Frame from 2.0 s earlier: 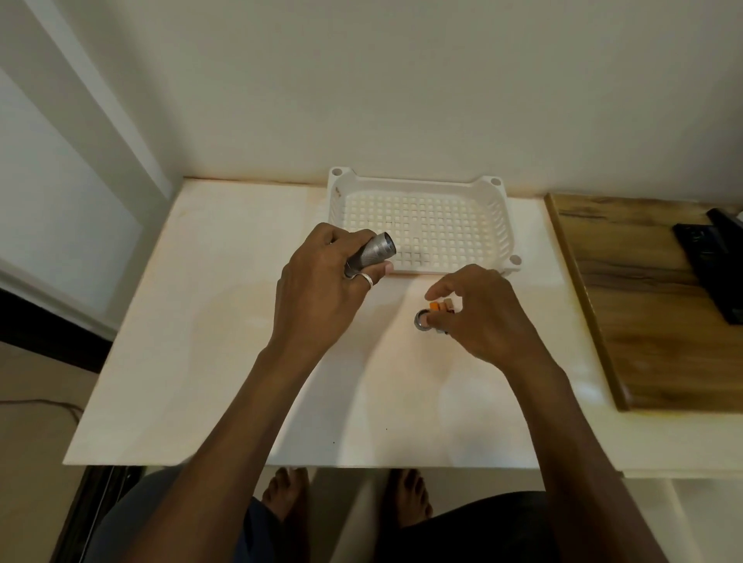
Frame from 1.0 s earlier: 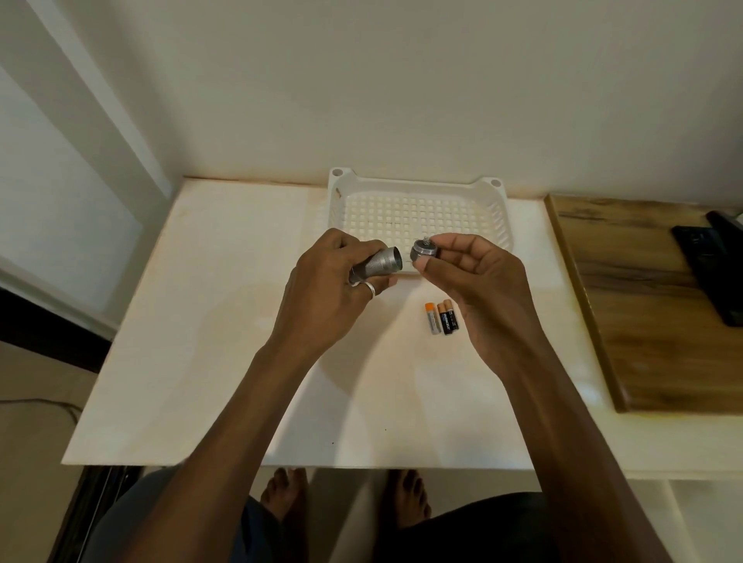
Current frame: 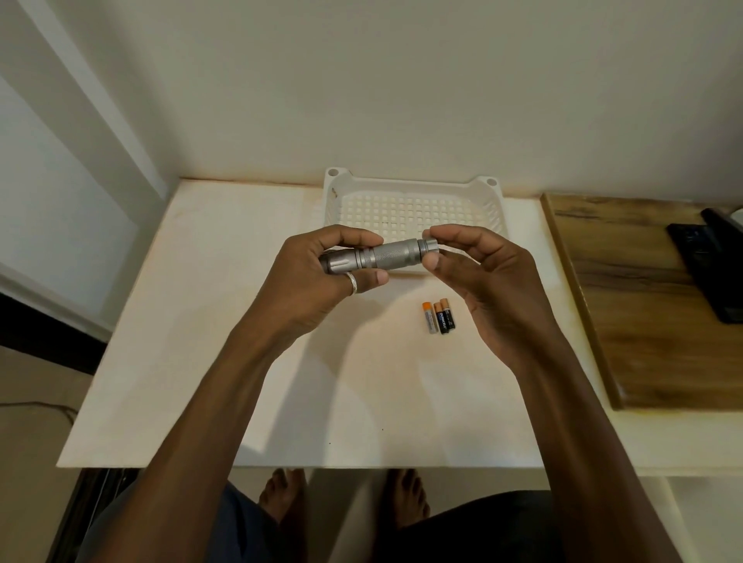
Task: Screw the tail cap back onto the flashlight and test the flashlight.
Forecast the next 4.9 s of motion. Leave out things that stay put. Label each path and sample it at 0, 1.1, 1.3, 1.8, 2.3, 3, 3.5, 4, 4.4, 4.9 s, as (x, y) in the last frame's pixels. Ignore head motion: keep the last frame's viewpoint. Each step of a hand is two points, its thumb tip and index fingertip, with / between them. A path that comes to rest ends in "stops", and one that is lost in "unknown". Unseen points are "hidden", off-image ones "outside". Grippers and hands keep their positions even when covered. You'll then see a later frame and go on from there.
round metal tail cap: (428, 248) (427, 263) (428, 262) (425, 254) (421, 257) (425, 261) stops
right hand: (429, 258)/(432, 231) (428, 263)/(420, 247) (418, 270)/(419, 247) (435, 259)/(428, 238) (426, 272)/(422, 242) (430, 246)/(422, 256) (430, 244)/(423, 279) (432, 241)/(423, 253) (428, 236)/(420, 276) (430, 249)/(418, 268)

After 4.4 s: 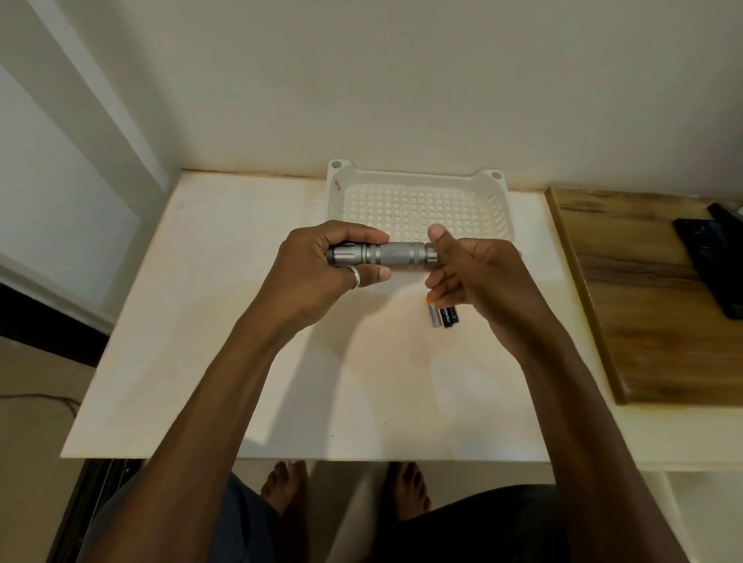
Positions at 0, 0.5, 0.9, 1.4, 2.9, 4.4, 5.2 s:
silver flashlight: (381, 254) (379, 256) (380, 250) (388, 240) stops
round metal tail cap: (431, 254) (431, 257) (432, 247) (443, 245) stops
left hand: (389, 274)/(386, 240) (389, 276)/(387, 242) (388, 269)/(381, 231) (370, 259)/(361, 218) (368, 264)/(359, 219) (368, 268)/(364, 229) (370, 266)/(362, 227)
right hand: (433, 229)/(425, 270) (435, 242)/(423, 262) (429, 268)/(426, 238) (444, 230)/(431, 258) (442, 243)/(432, 234) (439, 238)/(432, 266) (439, 250)/(433, 236)

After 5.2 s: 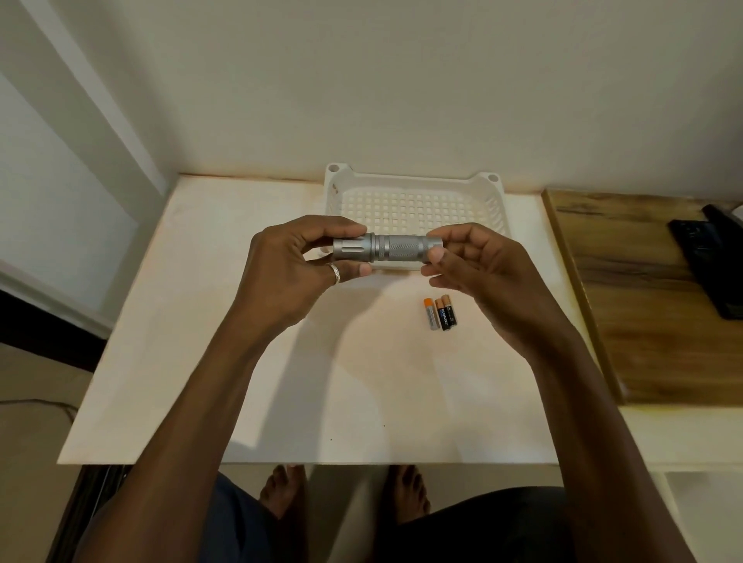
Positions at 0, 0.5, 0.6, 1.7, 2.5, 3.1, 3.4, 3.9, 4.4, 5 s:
silver flashlight: (387, 247) (389, 248) (390, 242) (412, 235) (467, 219) (466, 219) (468, 220) (448, 221) (409, 227) (368, 277)
round metal tail cap: (437, 248) (436, 245) (438, 237) (459, 220) (520, 204) (518, 206) (521, 206) (501, 208) (457, 234) (368, 317)
left hand: (367, 270)/(359, 230) (373, 269)/(363, 230) (373, 264)/(362, 226) (228, 176)/(309, 177) (233, 168)/(307, 176) (228, 171)/(306, 173) (229, 171)/(305, 174) (235, 172)/(308, 178) (356, 221)/(366, 224) (368, 237)/(371, 254)
right hand: (435, 253)/(430, 239) (442, 239)/(430, 241) (440, 227)/(440, 222) (436, 217)/(461, 223) (494, 206)/(517, 206) (493, 207)/(516, 209) (496, 204)/(520, 206) (477, 208)/(504, 207) (430, 227)/(445, 227) (359, 281)/(354, 294)

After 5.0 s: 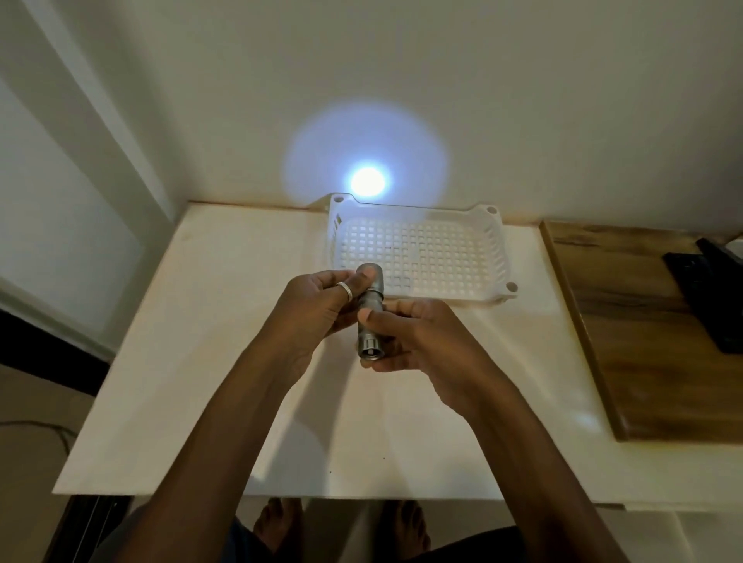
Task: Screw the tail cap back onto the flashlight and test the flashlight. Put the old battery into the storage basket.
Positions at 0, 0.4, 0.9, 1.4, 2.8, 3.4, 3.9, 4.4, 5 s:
silver flashlight: (370, 310) (373, 305) (372, 297) (376, 266) (284, 237) (247, 189) stops
round metal tail cap: (370, 351) (373, 343) (373, 341) (420, 271) (285, 207) (240, 167) stops
gray and orange battery: (431, 344) (431, 344) (431, 344) (431, 344) (431, 344) (431, 344) (431, 344) (427, 345) (429, 280)
pair of black and copper batteries: (444, 343) (444, 343) (444, 343) (444, 343) (444, 343) (444, 343) (444, 343) (445, 332) (441, 256)
left hand: (371, 269)/(373, 284) (369, 266)/(374, 280) (366, 259)/(360, 256) (344, 260)/(349, 256) (279, 275)/(282, 245) (246, 214)/(249, 199) (295, 265)/(295, 251) (443, 359)/(437, 336) (405, 315)/(421, 305)
right hand: (361, 312)/(356, 325) (364, 302)/(358, 317) (363, 302)/(360, 306) (414, 268)/(408, 249) (269, 235)/(286, 246) (243, 193)/(257, 196) (354, 262)/(352, 254) (441, 340)/(449, 331) (455, 308)/(441, 307)

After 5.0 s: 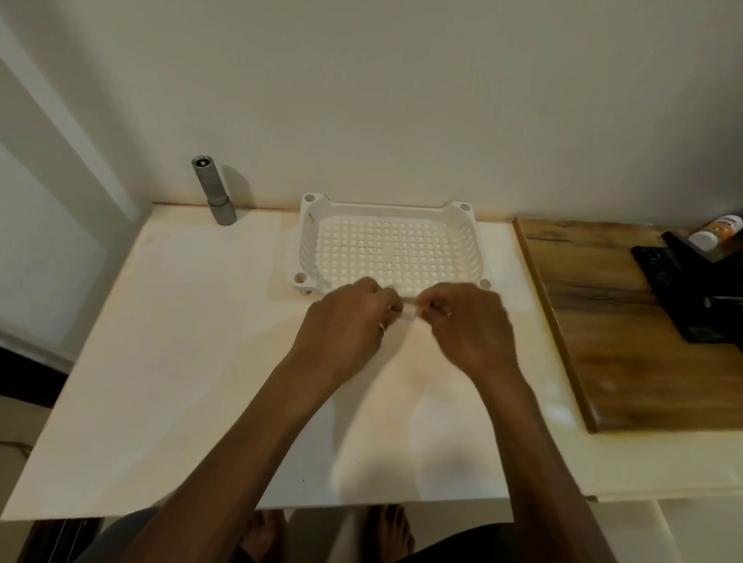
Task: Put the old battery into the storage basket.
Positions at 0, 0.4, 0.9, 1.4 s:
gray and orange battery: (404, 279) (404, 242) (402, 232) (402, 225)
pair of black and copper batteries: (415, 254) (413, 210) (402, 223) (402, 220)
left hand: (378, 316)/(395, 305) (380, 246)/(396, 238) (390, 232)/(382, 214) (381, 223)/(387, 215)
right hand: (429, 307)/(415, 306) (409, 218)/(403, 217) (406, 246)/(417, 216) (420, 228)/(418, 208)

